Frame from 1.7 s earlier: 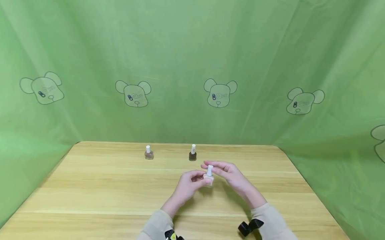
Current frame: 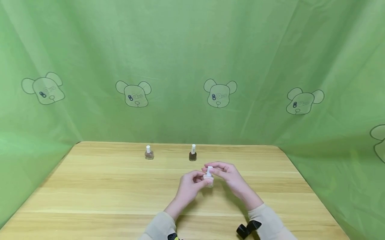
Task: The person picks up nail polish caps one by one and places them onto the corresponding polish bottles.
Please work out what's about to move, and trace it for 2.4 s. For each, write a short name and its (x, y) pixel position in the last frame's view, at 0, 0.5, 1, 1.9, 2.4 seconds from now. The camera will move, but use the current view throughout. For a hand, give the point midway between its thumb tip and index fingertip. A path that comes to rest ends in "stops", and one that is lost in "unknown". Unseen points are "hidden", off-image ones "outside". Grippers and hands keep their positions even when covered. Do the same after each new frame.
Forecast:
pale nail polish bottle: (209, 181) (208, 182) (208, 178) (224, 157) (232, 155)
white nail polish cap: (209, 171) (209, 172) (209, 169) (226, 153) (234, 151)
left hand: (218, 177) (218, 178) (218, 175) (235, 157) (242, 154)
right hand: (217, 167) (217, 169) (220, 164) (267, 146) (281, 152)

